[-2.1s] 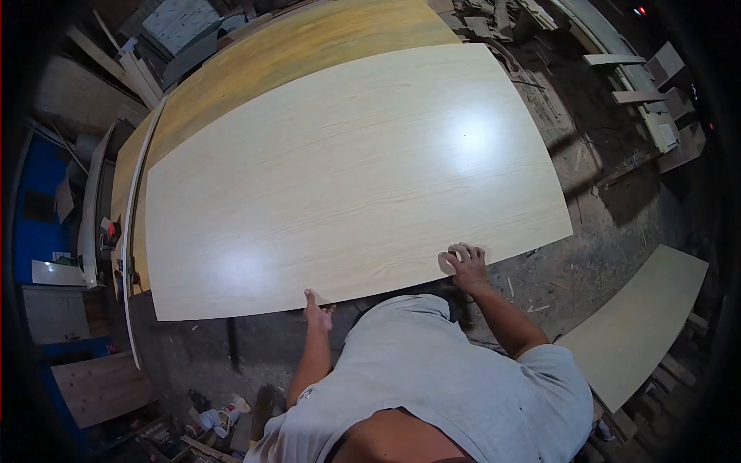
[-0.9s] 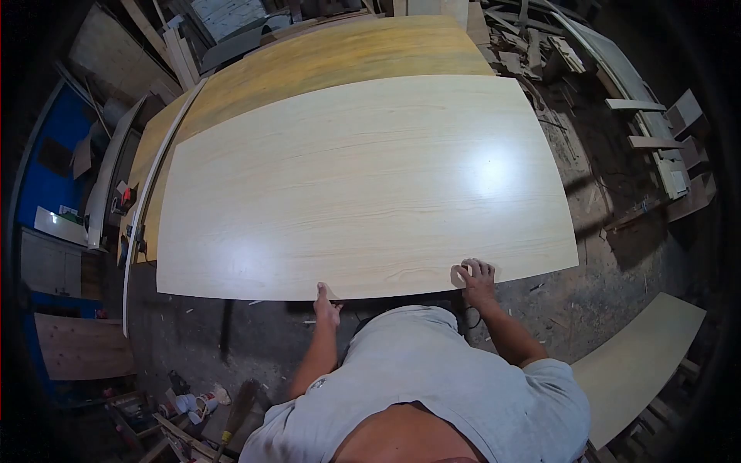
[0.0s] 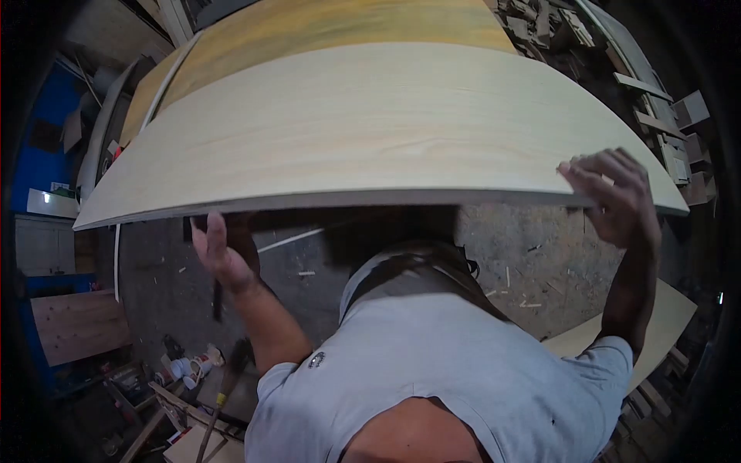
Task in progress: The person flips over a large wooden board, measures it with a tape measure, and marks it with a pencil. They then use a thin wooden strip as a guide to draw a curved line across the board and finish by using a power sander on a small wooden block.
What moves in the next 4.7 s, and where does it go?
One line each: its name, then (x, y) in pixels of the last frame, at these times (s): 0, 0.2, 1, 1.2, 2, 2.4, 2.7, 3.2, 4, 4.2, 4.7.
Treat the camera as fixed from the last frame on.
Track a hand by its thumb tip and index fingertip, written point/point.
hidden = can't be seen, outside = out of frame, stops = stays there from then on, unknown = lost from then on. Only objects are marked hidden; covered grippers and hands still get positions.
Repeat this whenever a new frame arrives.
large plywood board: (370, 133) (375, 97) outside outside outside outside outside outside (433, 36) (435, 56) (441, 77)
left hand: (206, 217)/(200, 187) (182, 177)/(180, 152) unknown
right hand: (587, 186)/(566, 168) (605, 153)/(582, 120) unknown

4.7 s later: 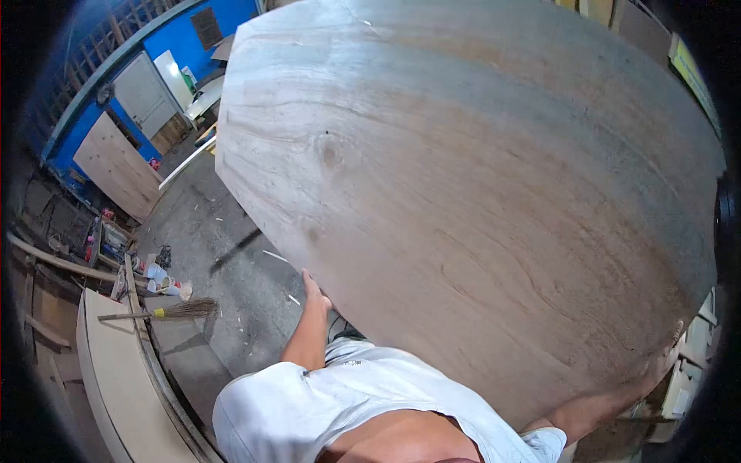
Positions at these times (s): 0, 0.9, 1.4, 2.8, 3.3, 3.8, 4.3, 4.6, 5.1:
large plywood board: (457, 203) (428, 219) (411, 247) (422, 234) (416, 238) (337, 183) stops
left hand: (303, 269)/(324, 267) (282, 276)/(299, 276) (278, 278)/(288, 281) (314, 249)/(319, 264) (308, 264)/(313, 279) (287, 271)/(295, 282) (164, 309)/(169, 314) (181, 325)/(187, 329) (155, 254)/(159, 257)
right hand: (660, 308)/(660, 304) (641, 276)/(645, 285) (605, 291)/(608, 295) (578, 352)/(576, 356) (573, 372)/(575, 374) (442, 218)/(445, 216) (231, 208)/(235, 211) (195, 226)/(196, 227) (186, 194)/(187, 196)

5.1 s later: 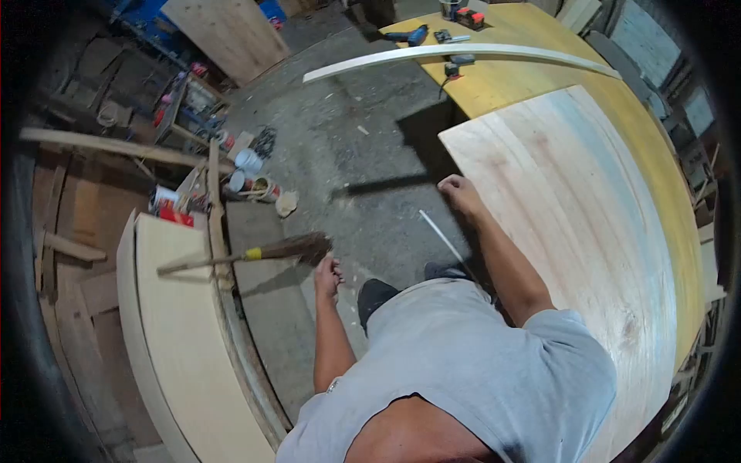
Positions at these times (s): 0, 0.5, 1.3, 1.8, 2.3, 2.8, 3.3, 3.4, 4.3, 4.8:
tape measure with yellow blade: (452, 69) (452, 69) (452, 69) (452, 68) (444, 100) (527, 90) (539, 94) stops
red carpenter pencil: (447, 81) (447, 81) (451, 77) (455, 90) (440, 120) (427, 158) (425, 149) (423, 151) (513, 120) (513, 122)
left hand: (331, 255)/(339, 263) (325, 140)/(327, 148) (435, 67)/(433, 71) (450, 74)/(453, 73) (445, 103)/(447, 107) (523, 94)/(525, 98) (537, 97)/(540, 101) stops
right hand: (443, 187)/(441, 189) (447, 112)/(447, 118) (450, 79)/(457, 75) (449, 92)/(454, 95) (443, 109)/(435, 112) (436, 151)/(430, 150) (439, 144)/(431, 143) (437, 146)/(430, 145) (517, 110)/(513, 115) (517, 110)/(514, 117)

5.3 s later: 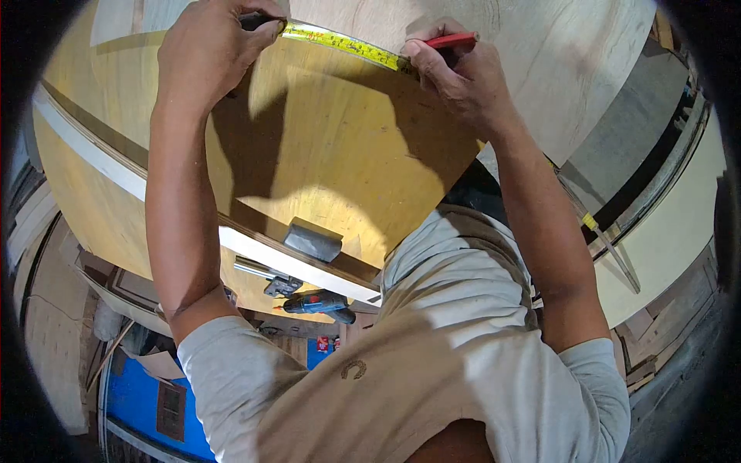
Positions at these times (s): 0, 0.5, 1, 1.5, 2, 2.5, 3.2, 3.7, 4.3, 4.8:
tape measure with yellow blade: (259, 21) (257, 20) (257, 21) (256, 20) (253, 22) outside hidden hidden hidden hidden
red carpenter pencil: (446, 42) (437, 45) (440, 45) (438, 44) (597, 102) (606, 180) (653, 106) hidden hidden hidden
left hand: (277, 22)/(274, 10) (277, 25)/(267, 15) (277, 27)/(267, 17) (270, 23)/(269, 11) (270, 23)/(271, 12) outside unknown
right hand: (408, 50)/(416, 49) (411, 57)/(414, 47) (411, 54)/(412, 43) (412, 54)/(416, 42) (578, 92)/(570, 91) (607, 174)/(603, 174) (651, 103)/(648, 103) unknown

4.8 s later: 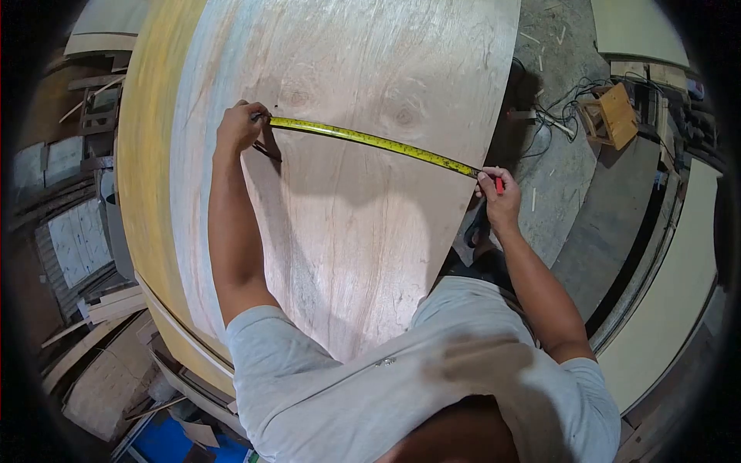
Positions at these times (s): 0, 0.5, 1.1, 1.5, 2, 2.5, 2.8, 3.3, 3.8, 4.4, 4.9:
red carpenter pencil: (498, 184) (500, 177) (500, 178) (500, 178) (500, 178) (499, 179) (499, 177) (512, 166) (342, 99) (331, 99) (332, 100)
right hand: (481, 173)/(481, 171) (484, 165)/(484, 163) (484, 166)/(484, 165) (485, 165)/(485, 164) (484, 166)/(484, 164) (482, 165)/(484, 164) (479, 165)/(485, 160) (497, 153)/(497, 141) (328, 112)/(334, 113) (317, 110)/(323, 111) (318, 111)/(325, 111)

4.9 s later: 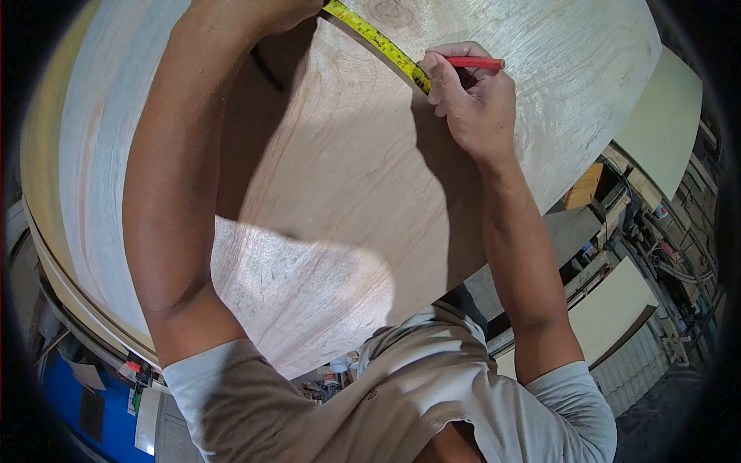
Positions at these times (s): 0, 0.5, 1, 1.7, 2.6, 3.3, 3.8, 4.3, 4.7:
tape measure with yellow blade: (321, 3) (322, 4) (322, 0) outside hidden hidden hidden hidden hidden
red carpenter pencil: (468, 63) (465, 64) (483, 62) (649, 219) (665, 65) (669, 63) hidden hidden hidden
right hand: (432, 59)/(431, 64) (429, 64)/(429, 65) (459, 61)/(455, 67) (648, 211)/(645, 209) (662, 55)/(660, 54) (663, 50)/(661, 51) unknown

